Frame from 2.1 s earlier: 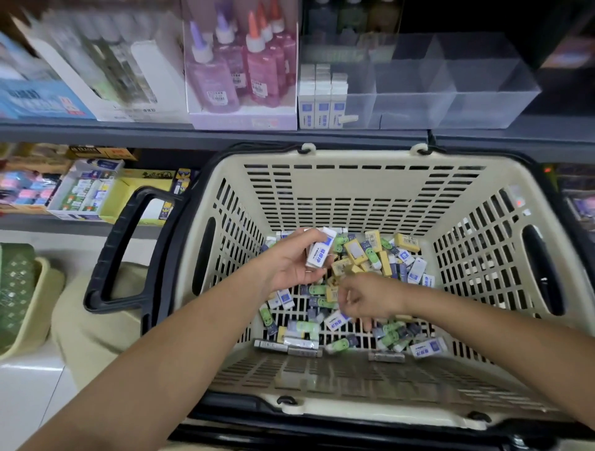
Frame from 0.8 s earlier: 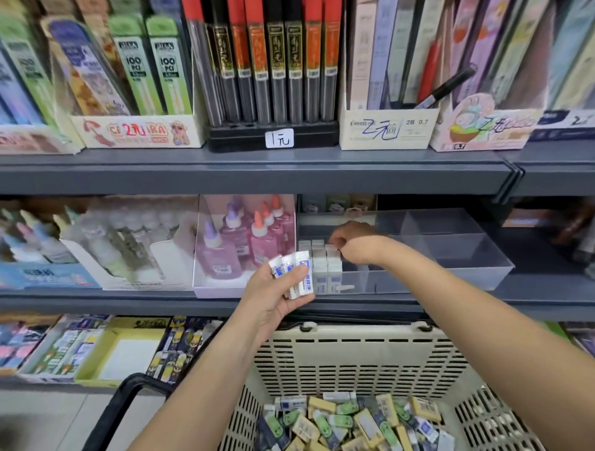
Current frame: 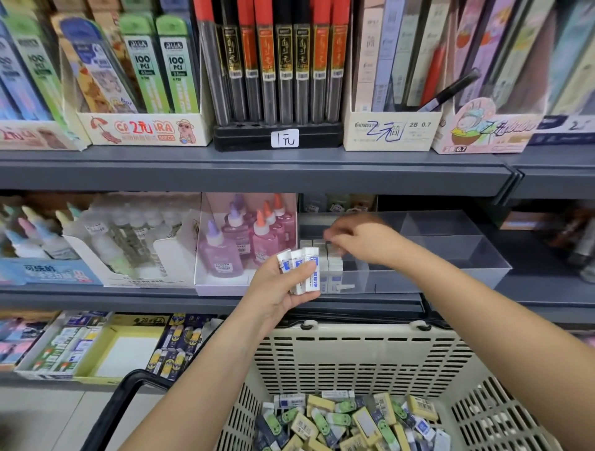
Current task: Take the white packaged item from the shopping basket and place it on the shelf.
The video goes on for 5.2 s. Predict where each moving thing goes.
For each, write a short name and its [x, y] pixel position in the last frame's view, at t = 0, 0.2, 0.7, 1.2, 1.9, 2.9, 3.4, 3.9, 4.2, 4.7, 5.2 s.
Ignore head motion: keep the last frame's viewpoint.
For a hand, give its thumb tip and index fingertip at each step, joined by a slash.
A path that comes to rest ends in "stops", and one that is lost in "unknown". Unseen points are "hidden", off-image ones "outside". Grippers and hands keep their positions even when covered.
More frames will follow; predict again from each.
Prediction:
bunch of white and blue erasers: [299, 270] [307, 269] [287, 274] [287, 274] [291, 272] [302, 267] [325, 272] [355, 247] [349, 266] [349, 266] hidden
white and blue eraser: [312, 269] [323, 269] [344, 229] [332, 241] [332, 244] [332, 244] hidden hidden hidden hidden hidden
left hand: [317, 265]/[308, 254] [319, 259]/[317, 253] [297, 263]/[300, 261] [297, 264]/[300, 263] [296, 267]/[302, 260] [303, 266]/[306, 259] [324, 273]/[322, 263] [305, 270]/[296, 255] [307, 276]/[296, 260] [296, 287]/[295, 277] [292, 438]/[285, 416]
right hand: [325, 235]/[324, 245] [322, 243]/[321, 251] [351, 218]/[350, 222] [343, 232]/[336, 232] [346, 245]/[334, 242] [349, 259]/[345, 264] [343, 244]/[341, 257] [359, 239]/[358, 237] [354, 256]/[357, 270] [355, 258]/[349, 253] [326, 447]/[323, 438]

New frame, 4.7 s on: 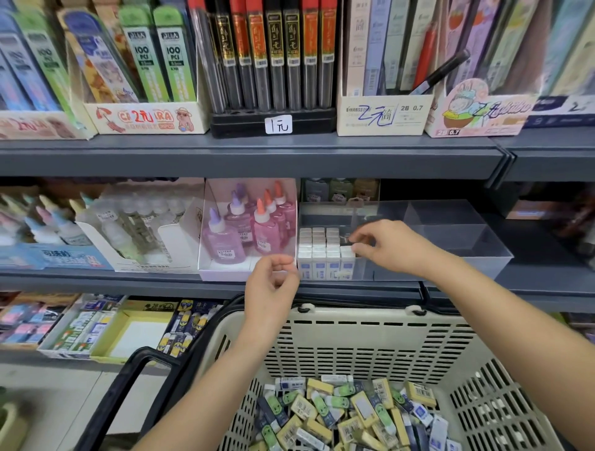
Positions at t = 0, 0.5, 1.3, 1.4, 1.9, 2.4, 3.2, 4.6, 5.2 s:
white and blue eraser: hidden hidden [331, 428] [331, 428] [351, 430] outside stops
white and blue eraser: hidden hidden hidden hidden hidden hidden hidden [356, 391] [352, 412]
left hand: [293, 272]/[292, 261] [288, 414]/[282, 394] outside/[293, 444] outside/[292, 441] outside/[296, 446] outside/[305, 402] [266, 447]/[273, 419] [323, 371]/[323, 377] [322, 371]/[343, 383]
right hand: [352, 244]/[348, 240] [322, 425]/[320, 418] [336, 425]/[337, 419] [338, 427]/[339, 422] [356, 435]/[358, 430] [360, 426]/[360, 419] outside [361, 392]/[353, 379] [361, 390]/[351, 381]

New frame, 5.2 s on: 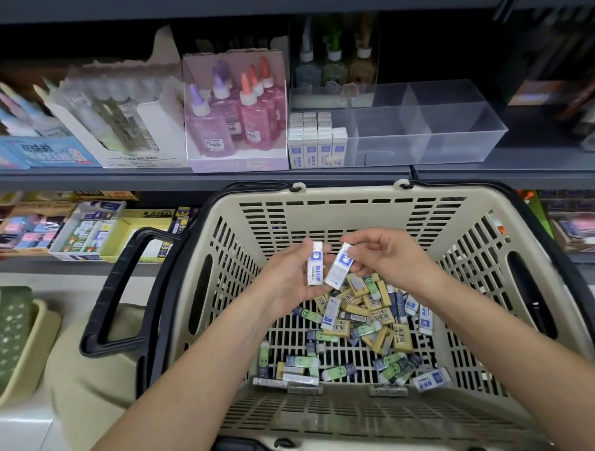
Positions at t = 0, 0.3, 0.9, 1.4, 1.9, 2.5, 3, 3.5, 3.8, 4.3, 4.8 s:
white and blue eraser: [331, 312] [331, 312] [331, 312] [323, 312] [317, 280] [298, 282] [281, 268] [282, 269] [284, 271] hidden hidden
bunch of white and blue erasers: [315, 263] [324, 270] [326, 273] [293, 278] [308, 274] [293, 274] [275, 261] [278, 263] [278, 264] [317, 278] [316, 270]
white and blue eraser: hidden hidden hidden [323, 262] [323, 262] [323, 262] [323, 262] [319, 272] [318, 267] [321, 279] [317, 273]
left hand: [313, 239]/[332, 251] [334, 254]/[347, 263] [342, 273]/[343, 265] [312, 277]/[306, 270] [324, 264]/[325, 264] [313, 264]/[303, 266] [293, 248]/[283, 251] [294, 250]/[283, 254] [295, 250]/[285, 252] [335, 270]/[336, 269] [332, 259]/[329, 261]
right hand: [348, 250]/[339, 242] [344, 255]/[332, 249] [338, 256]/[340, 253] [327, 308]/[316, 297] [319, 278]/[315, 275] [316, 352]/[311, 338] [327, 287]/[326, 260] [328, 283]/[327, 264] [329, 267]/[324, 259] [335, 279]/[329, 263] [411, 293]/[392, 281]

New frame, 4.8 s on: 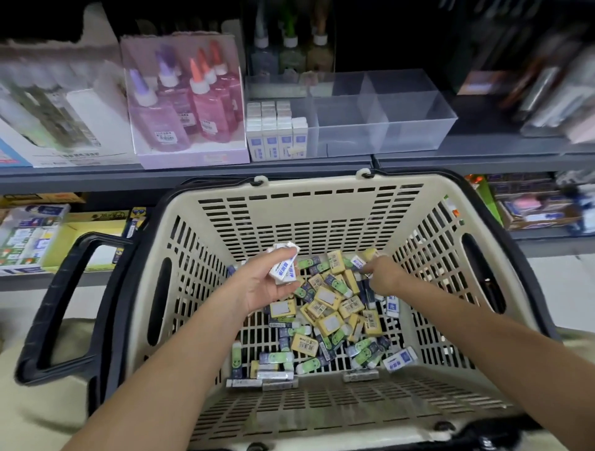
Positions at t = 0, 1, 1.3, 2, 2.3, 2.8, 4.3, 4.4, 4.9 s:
bunch of white and blue erasers: [284, 264] [279, 239] [270, 188] [244, 145] [251, 139] [254, 136] [249, 140] [249, 139] [250, 133]
white and blue eraser: [284, 268] [279, 242] [273, 188] [247, 143] [254, 139] [286, 115] [300, 118] [300, 118] hidden
white and blue eraser: [359, 263] [335, 246] [329, 187] [299, 124] [298, 117] hidden hidden hidden hidden
white and blue eraser: hidden hidden hidden hidden hidden hidden [258, 142] [259, 141] [272, 126]
left hand: [299, 253]/[297, 254] [295, 230]/[290, 227] [288, 177]/[283, 169] [259, 131]/[253, 130] [268, 122]/[262, 124] [261, 124]/[261, 120] [259, 132]/[257, 127] [263, 131]/[260, 127] [259, 118]/[264, 120]
right hand: [378, 279]/[359, 269] [343, 246]/[342, 239] [338, 170]/[333, 165] [299, 112]/[294, 117] [293, 96]/[288, 98] [296, 101]/[291, 102] [302, 100]/[296, 110] [299, 95]/[293, 101] [278, 105]/[275, 108]

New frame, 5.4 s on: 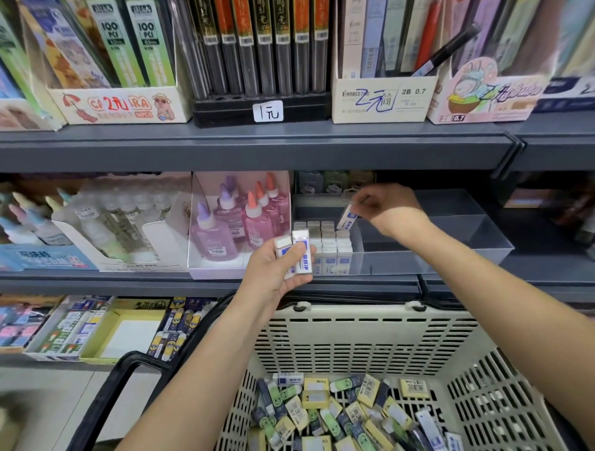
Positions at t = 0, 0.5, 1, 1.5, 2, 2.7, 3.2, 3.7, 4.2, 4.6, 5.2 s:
bunch of white and blue erasers: [294, 254] [298, 253] [301, 241] [302, 234] [314, 237] [362, 230] [357, 248] stops
white and blue eraser: [349, 217] [343, 231] hidden hidden hidden hidden hidden hidden hidden hidden hidden
white and blue eraser: [302, 251] [306, 250] [347, 214] [343, 218] [342, 226] hidden hidden hidden hidden hidden hidden
left hand: [303, 243]/[304, 240] [304, 247]/[306, 243] [302, 231]/[306, 230] [303, 232]/[303, 221] [312, 233]/[310, 223] [358, 257]/[348, 229] [350, 252]/[344, 229] [339, 254]/[332, 228] [327, 260]/[322, 235] [324, 258]/[321, 235] [331, 259]/[326, 235]
right hand: [351, 205]/[349, 205] [348, 216]/[342, 220] [354, 199]/[351, 197] [348, 209]/[342, 206] [350, 217]/[341, 221] [369, 216]/[369, 211] [348, 233]/[354, 226] [353, 209]/[351, 216] [328, 217]/[335, 219] [335, 209]/[342, 214] [352, 233]/[355, 231]

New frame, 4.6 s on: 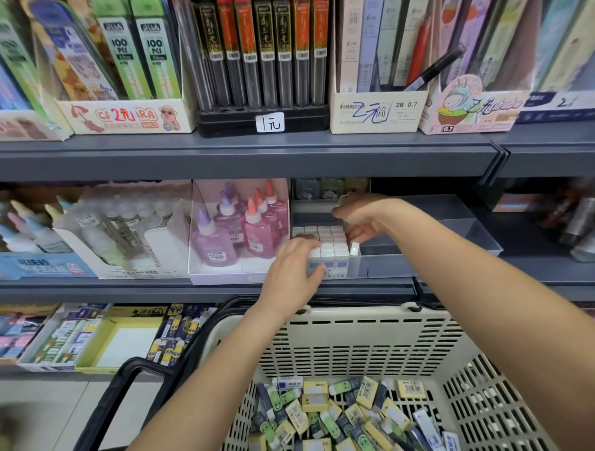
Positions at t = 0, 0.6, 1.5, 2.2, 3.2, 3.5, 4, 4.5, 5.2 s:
bunch of white and blue erasers: hidden hidden hidden outside [360, 410] [345, 412] [355, 443] [355, 425] [351, 397]
white and blue eraser: [427, 429] [427, 429] [427, 429] [427, 429] [422, 430] [421, 430] [369, 431] [360, 423] [355, 391]
white and blue eraser: [451, 442] [451, 442] [451, 442] [451, 442] [451, 442] [451, 442] [451, 442] [424, 422] [379, 387]
left hand: [322, 262]/[318, 240] [329, 263]/[324, 240] [326, 270]/[322, 247] outside [373, 424]/[358, 401] [357, 413]/[356, 404] [377, 413]/[379, 434] [371, 430]/[363, 419] [379, 403]/[370, 390]
right hand: [332, 215]/[339, 219] [349, 238]/[352, 236] [357, 237]/[351, 237] [441, 400]/[436, 396] [428, 441]/[436, 450] [422, 448]/[440, 446] [371, 440]/[374, 425] [446, 443]/[443, 435] [376, 379]/[380, 382]

